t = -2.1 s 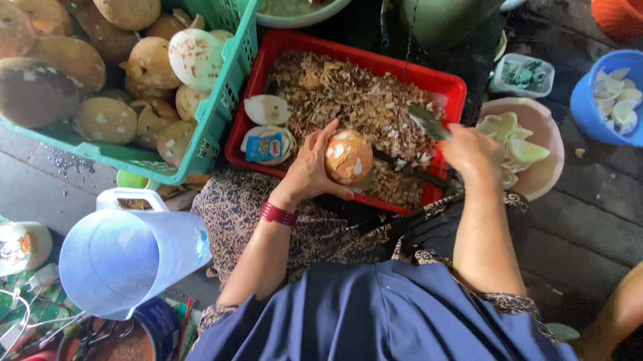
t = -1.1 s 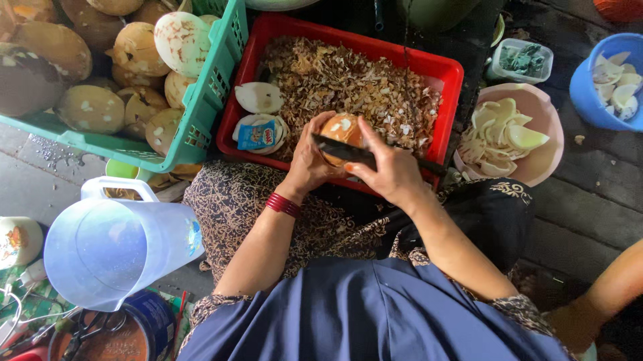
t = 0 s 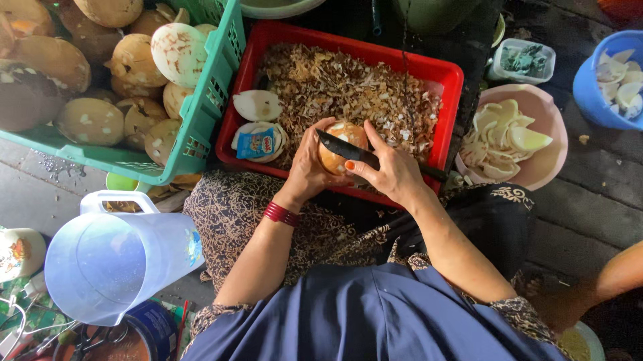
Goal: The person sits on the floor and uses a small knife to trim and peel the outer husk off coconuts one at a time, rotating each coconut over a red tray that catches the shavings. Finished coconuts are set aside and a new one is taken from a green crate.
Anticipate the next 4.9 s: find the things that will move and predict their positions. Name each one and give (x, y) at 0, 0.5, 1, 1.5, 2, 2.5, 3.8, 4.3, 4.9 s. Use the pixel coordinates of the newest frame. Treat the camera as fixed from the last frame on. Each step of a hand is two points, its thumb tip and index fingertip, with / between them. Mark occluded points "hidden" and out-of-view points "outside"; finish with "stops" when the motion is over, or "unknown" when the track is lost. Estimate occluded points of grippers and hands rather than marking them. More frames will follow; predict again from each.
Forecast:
small dark-bladed knife: (358, 153) (369, 138) (364, 138) (354, 159) (352, 149) (385, 171) (351, 155) (384, 153) (358, 150)
left hand: (356, 181)/(333, 121) (353, 183)/(335, 122) (354, 182)/(333, 120) (354, 174)/(330, 116) (353, 175)/(330, 116) (359, 178)/(322, 117) (360, 172)/(333, 113) stops
right hand: (350, 167)/(373, 119) (360, 148)/(371, 117) (354, 155)/(360, 126) (349, 167)/(372, 119) (352, 159)/(367, 120) (369, 137)/(361, 154) (346, 160)/(373, 117) (368, 132)/(371, 132) (356, 156)/(376, 124)

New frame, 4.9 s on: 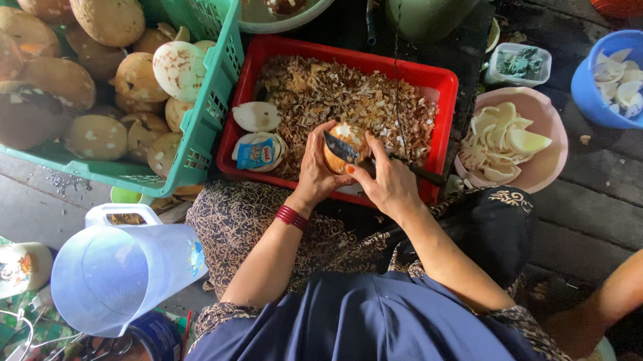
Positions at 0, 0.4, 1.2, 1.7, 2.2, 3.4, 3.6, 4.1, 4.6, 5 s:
small dark-bladed knife: (356, 158) (366, 143) (371, 138) (355, 154) (349, 149) (346, 135) (359, 126) (345, 159) (380, 172) (344, 164)
left hand: (360, 176)/(332, 123) (362, 181)/(331, 128) (359, 181)/(325, 120) (360, 178)/(333, 125) (359, 172)/(329, 119) (359, 160)/(323, 126) (364, 167)/(323, 130) (359, 171)/(328, 124) (358, 181)/(323, 123) (354, 168)/(328, 124)
right hand: (353, 164)/(372, 132) (351, 150)/(369, 125) (360, 149)/(366, 135) (348, 161)/(371, 127) (353, 152)/(371, 133) (349, 143)/(364, 138) (355, 136)/(357, 130) (349, 160)/(368, 125) (365, 145)/(357, 141) (344, 170)/(369, 129)

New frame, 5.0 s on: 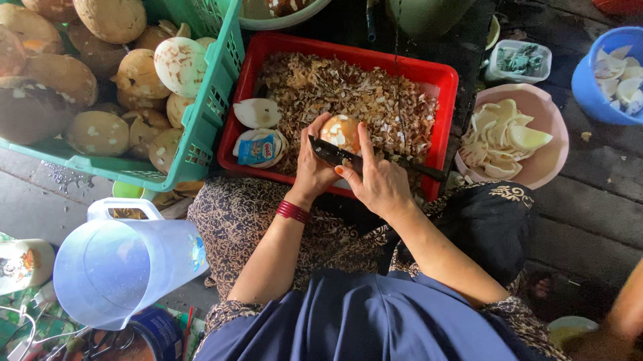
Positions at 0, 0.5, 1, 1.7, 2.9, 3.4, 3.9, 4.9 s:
small dark-bladed knife: (345, 157) (357, 113) (348, 123) (348, 158) (345, 152) (358, 118) (355, 159) (382, 161)
left hand: (355, 161)/(328, 117) (363, 171)/(327, 119) (361, 171)/(330, 122) (359, 172)/(329, 117) (355, 158)/(328, 121) (362, 172)/(330, 120) (361, 174)/(340, 118) (362, 181)/(331, 119)
right hand: (345, 163)/(370, 122) (358, 136)/(361, 136) (359, 135)/(374, 130) (349, 162)/(374, 121) (344, 153)/(367, 126) (364, 135)/(368, 137) (357, 166)/(376, 127) (375, 138)/(369, 142)

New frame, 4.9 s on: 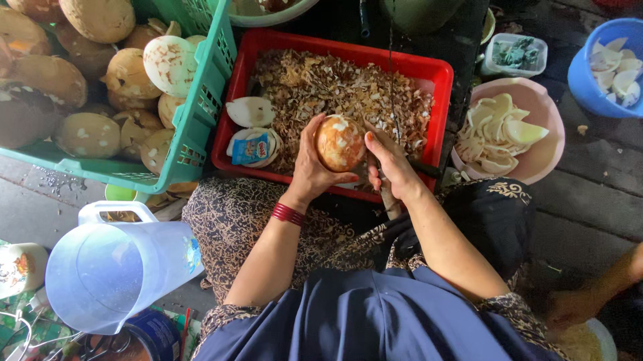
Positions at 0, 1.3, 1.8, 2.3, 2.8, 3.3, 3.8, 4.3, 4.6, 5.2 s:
small dark-bladed knife: (378, 158) (380, 150) (368, 132) (350, 156) (344, 149) (368, 131) (352, 142) (348, 152) stops
left hand: (358, 180)/(325, 117) (358, 177)/(318, 123) (361, 174)/(319, 120) (358, 168)/(319, 117) (360, 165)/(318, 117) (361, 169)/(320, 119) stops
right hand: (370, 136)/(364, 140) (383, 128)/(365, 134) (365, 139)/(360, 126) (343, 166)/(370, 117) (344, 159)/(369, 121) (358, 144)/(363, 125) (362, 146)/(373, 130) (345, 159)/(360, 125) (345, 157)/(366, 124) (347, 151)/(362, 118)

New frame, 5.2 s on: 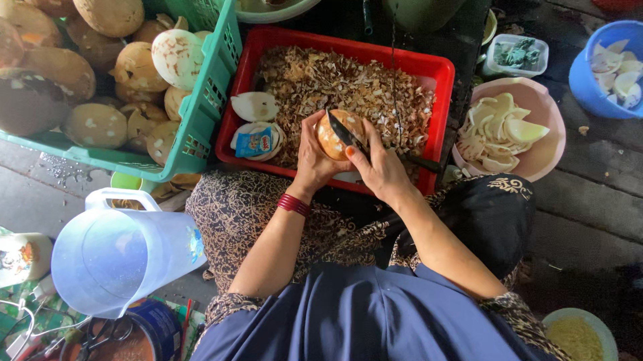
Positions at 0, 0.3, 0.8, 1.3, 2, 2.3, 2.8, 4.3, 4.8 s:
small dark-bladed knife: (350, 138) (347, 147) (349, 113) (340, 125) (341, 135) (345, 121) (377, 158) (347, 143) (345, 143)
right hand: (349, 142)/(365, 111) (348, 154)/(362, 114) (351, 131)/(363, 125) (349, 134)/(367, 126) (346, 142)/(368, 116) (345, 134)/(361, 120) (374, 115)/(368, 139) (347, 140)/(366, 112) (350, 143)/(373, 116)

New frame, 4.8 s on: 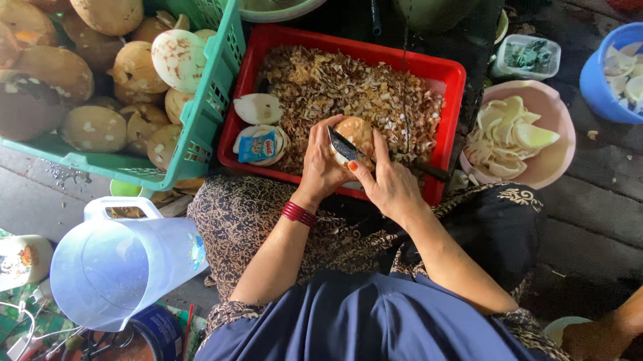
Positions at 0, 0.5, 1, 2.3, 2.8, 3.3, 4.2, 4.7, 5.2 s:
small dark-bladed knife: (353, 153) (353, 152) (354, 126) (354, 129) (353, 162) (354, 130) (367, 122) (390, 173) (355, 148)
right hand: (358, 154)/(382, 125) (356, 157)/(379, 126) (365, 133)/(380, 128) (369, 138)/(386, 120) (349, 161)/(376, 120) (358, 151)/(381, 130) (368, 136)/(380, 134) (384, 133)/(378, 147) (357, 156)/(377, 122)

